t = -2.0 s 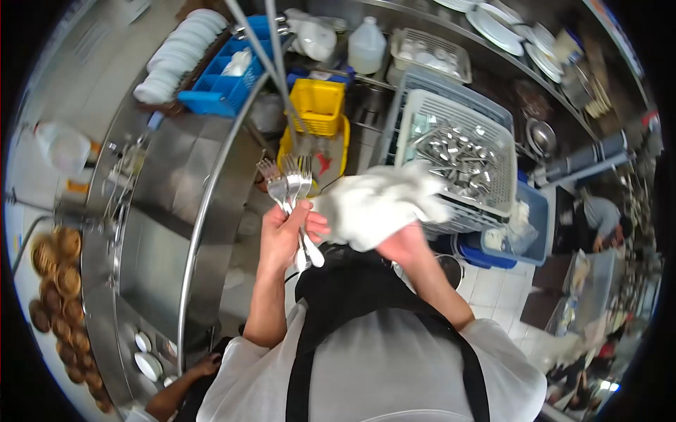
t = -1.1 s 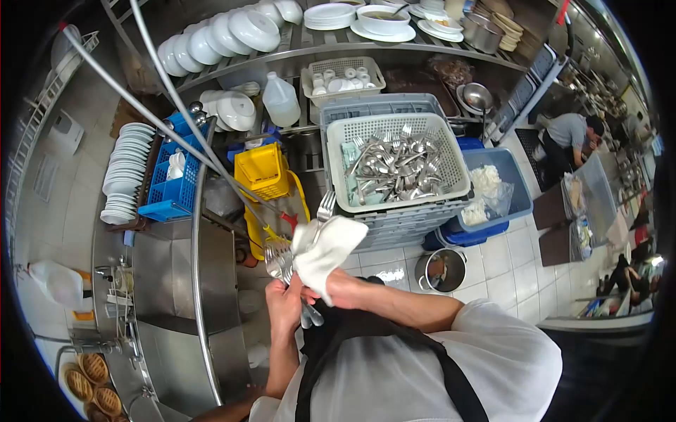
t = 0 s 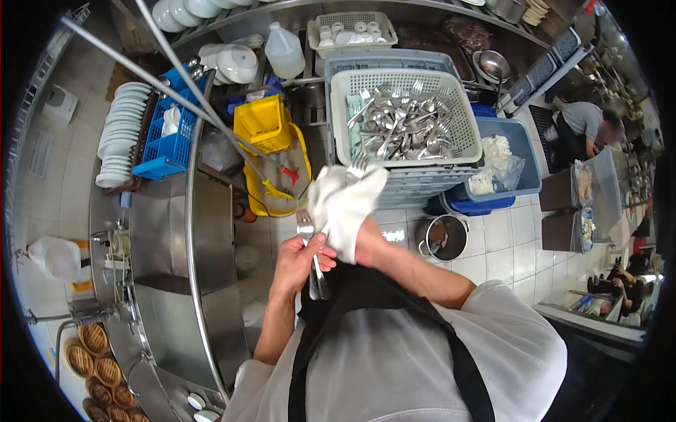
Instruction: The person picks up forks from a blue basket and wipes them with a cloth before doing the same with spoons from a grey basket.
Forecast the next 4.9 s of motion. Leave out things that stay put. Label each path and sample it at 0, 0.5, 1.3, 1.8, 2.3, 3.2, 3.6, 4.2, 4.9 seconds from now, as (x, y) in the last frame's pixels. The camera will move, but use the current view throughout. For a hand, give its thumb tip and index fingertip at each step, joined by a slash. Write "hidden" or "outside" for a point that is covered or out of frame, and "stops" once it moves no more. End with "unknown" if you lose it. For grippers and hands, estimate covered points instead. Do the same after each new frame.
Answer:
white cloth: (344, 205) (349, 220) (341, 207) (375, 161) (351, 203) (531, 137) (473, 157) (481, 159) (556, 127)
bunch of metal forks: (312, 251) (319, 251) (311, 239) (294, 251) (336, 231) hidden hidden hidden hidden
left hand: (320, 236)/(325, 245) (327, 236)/(336, 243) (318, 237)/(328, 246) (293, 238)/(302, 229) (332, 243)/(344, 255) (248, 239)/(244, 230) (181, 176)/(177, 169) (246, 132)/(241, 122) (174, 117)/(160, 111)
right hand: (338, 206)/(328, 208) (332, 221)/(323, 217) (338, 202)/(328, 202) (392, 130)/(370, 139) (359, 189)/(347, 194) (491, 121)/(487, 118) (490, 165)/(486, 165) (487, 156)/(484, 159) (607, 170)/(603, 149)

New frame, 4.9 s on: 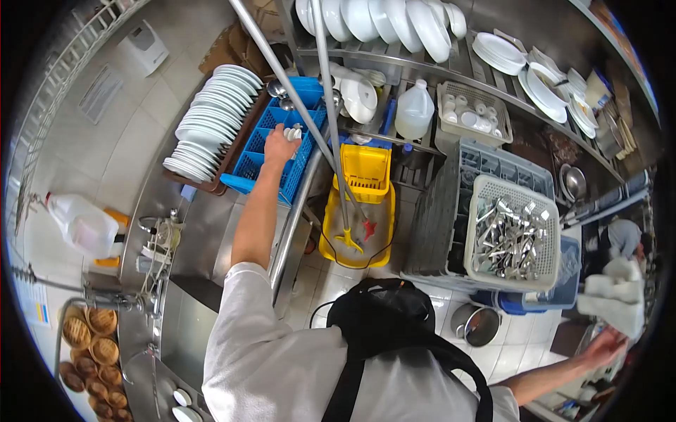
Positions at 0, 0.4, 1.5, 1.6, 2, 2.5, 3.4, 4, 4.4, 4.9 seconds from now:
white cloth: (615, 295) (482, 260) (495, 293) (503, 281) (488, 277) (492, 262) (503, 261) (494, 260) (483, 254) (524, 260)
small bunch of white soup spoons: (293, 133) (290, 141) (489, 223) (494, 247) (483, 249) (477, 246) (487, 247) (519, 226) (508, 222) (500, 221)
left hand: (299, 143)/(282, 127) (287, 132)/(283, 126) (499, 237)/(494, 239) (503, 257)/(501, 257) (492, 257)/(489, 261) (485, 260)/(483, 261) (487, 260)/(481, 266) (481, 261)/(477, 271) (473, 247)/(467, 253) (282, 141)/(272, 129)
right hand: (627, 334)/(632, 317) (521, 276)/(508, 249) (491, 282)/(492, 269) (499, 270)/(502, 260) (508, 254)/(497, 250) (499, 251)/(496, 243) (515, 247)/(504, 240) (505, 249)/(493, 247) (502, 240)/(485, 237) (549, 263)/(539, 246)

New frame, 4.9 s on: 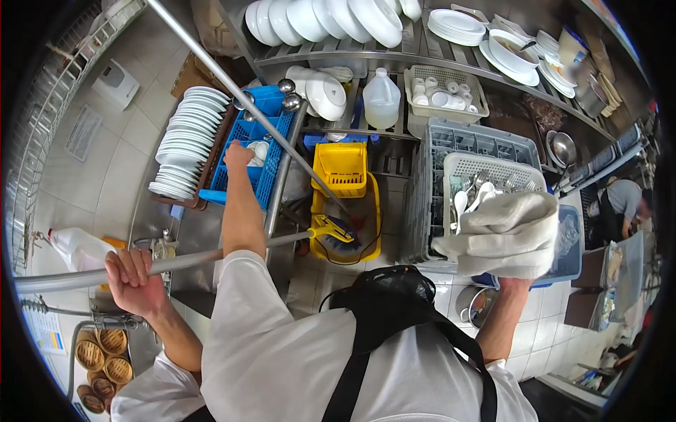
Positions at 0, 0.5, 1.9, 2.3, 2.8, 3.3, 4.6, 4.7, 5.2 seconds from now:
white cloth: (503, 235) (491, 260) (481, 261) (461, 253) (463, 252) (443, 241) (511, 301) (525, 304) (538, 299)
stack of white soup spoons: (257, 153) (259, 148) (262, 150) (263, 150) (263, 150) (260, 150) (513, 268) (530, 271) (538, 261)
left hand: (250, 151)/(240, 141) (261, 150)/(245, 143) (267, 156)/(263, 145) (265, 154)/(264, 147) (264, 155)/(262, 147) (263, 152)/(258, 142) (525, 280)/(528, 265) (544, 280)/(543, 268) (552, 261)/(552, 260)
right hand: (531, 236)/(518, 219) (525, 257)/(513, 241) (512, 257)/(499, 242) (487, 250)/(476, 233) (488, 246)/(476, 232) (452, 235)/(448, 220) (502, 302)/(506, 281) (519, 305)/(521, 287) (542, 295)/(534, 282)

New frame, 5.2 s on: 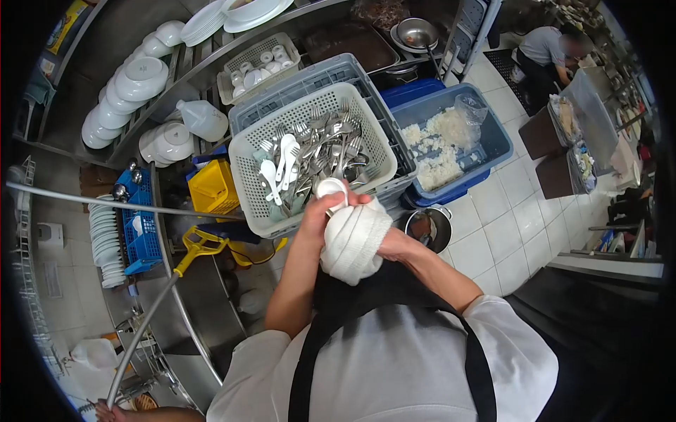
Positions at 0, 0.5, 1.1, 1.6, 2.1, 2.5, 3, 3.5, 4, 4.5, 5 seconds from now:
white cloth: (354, 241) (356, 201) (353, 178) (326, 192) (327, 198) (318, 209) (315, 219) (322, 194) (336, 188) (345, 191) (346, 183)
stack of white soup spoons: (332, 195) (329, 209) (316, 208) (294, 201) (274, 203) (283, 184) (285, 174) (277, 173) (290, 192) (297, 190) (291, 178)
left hand: (334, 191)/(347, 184) (336, 204)/(335, 181) (329, 205)/(318, 190) (306, 198)/(291, 186) (276, 191)/(272, 184) (295, 185)/(285, 153) (295, 180)/(311, 174) (289, 183)/(294, 178) (304, 196)/(302, 186) (328, 205)/(325, 186) (332, 188)/(328, 169)
right hand: (348, 236)/(339, 222) (346, 190)/(345, 180) (335, 172)/(336, 167) (311, 179)/(307, 173) (317, 175)/(312, 174) (298, 219)/(296, 193) (301, 211)/(301, 193) (321, 187)/(317, 175) (331, 161)/(323, 159) (345, 169)/(332, 167) (336, 160)/(339, 145)

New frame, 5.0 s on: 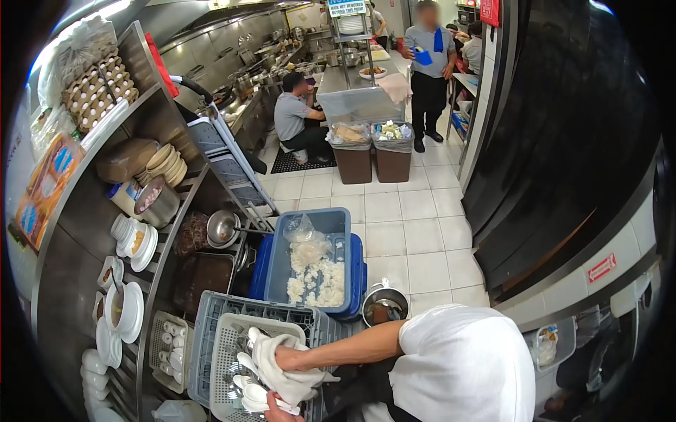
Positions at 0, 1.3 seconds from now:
left hand: (278, 380)/(265, 373) (253, 389)/(258, 382)
right hand: (264, 364)/(257, 355) (274, 367)/(275, 365)

